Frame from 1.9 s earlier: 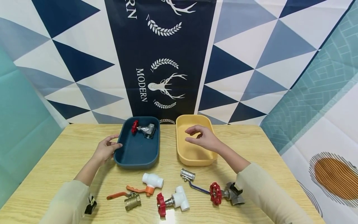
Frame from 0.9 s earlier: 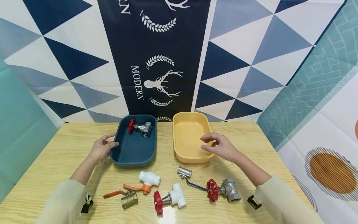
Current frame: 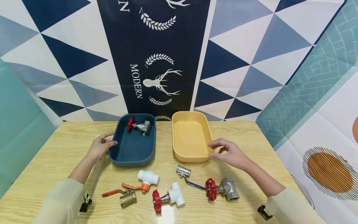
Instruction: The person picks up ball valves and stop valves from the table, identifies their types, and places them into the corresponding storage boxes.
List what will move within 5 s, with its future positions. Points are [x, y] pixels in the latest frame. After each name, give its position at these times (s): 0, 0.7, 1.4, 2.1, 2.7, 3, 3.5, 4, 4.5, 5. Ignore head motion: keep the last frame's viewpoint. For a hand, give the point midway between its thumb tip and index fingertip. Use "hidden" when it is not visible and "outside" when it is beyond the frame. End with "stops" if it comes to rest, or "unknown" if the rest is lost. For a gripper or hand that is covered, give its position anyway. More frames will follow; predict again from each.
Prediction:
steel stop valve with red handwheel: [223, 189] [223, 189] [223, 189] [223, 189] [222, 188] [222, 188] [222, 187] [222, 187] [221, 185] [219, 182]
right hand: [215, 151] [222, 163] [224, 176] [226, 186] [226, 194] [226, 194] [226, 193] [225, 193] [225, 191] [223, 188]

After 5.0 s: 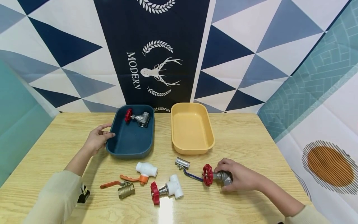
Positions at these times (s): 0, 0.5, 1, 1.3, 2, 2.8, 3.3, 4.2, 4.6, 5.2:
steel stop valve with red handwheel: [219, 176] [218, 171] [216, 166] [214, 163] [209, 156] [205, 150] [202, 150] [201, 147] [198, 147] [194, 145]
right hand: [223, 182] [223, 177] [219, 171] [218, 169] [212, 161] [208, 156] [206, 155] [205, 152] [202, 152] [198, 149]

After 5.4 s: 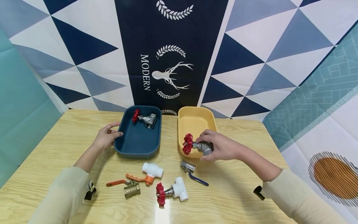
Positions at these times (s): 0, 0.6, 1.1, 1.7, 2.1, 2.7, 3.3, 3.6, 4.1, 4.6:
steel stop valve with red handwheel: [200, 146] [197, 143] [196, 142] [193, 140] [188, 138] [185, 136] [181, 133] [179, 132] [175, 131] [171, 130]
right hand: [204, 151] [201, 149] [200, 147] [197, 145] [193, 143] [189, 141] [186, 138] [183, 137] [179, 136] [176, 134]

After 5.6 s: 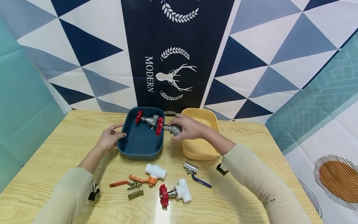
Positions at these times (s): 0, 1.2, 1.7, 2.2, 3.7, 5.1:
steel stop valve with red handwheel: [171, 129] [165, 125] [162, 124] [156, 125] [147, 129] [145, 129]
right hand: [175, 132] [170, 128] [166, 128] [161, 128] [151, 132] [149, 132]

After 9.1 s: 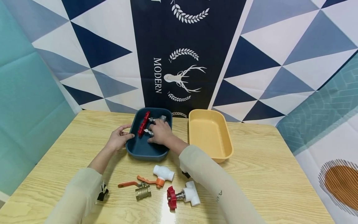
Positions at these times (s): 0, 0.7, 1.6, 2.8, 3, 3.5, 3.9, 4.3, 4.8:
right hand: [155, 135] [154, 129] [158, 132] [175, 150] [177, 151] [184, 160] [188, 171] [189, 179] [189, 188]

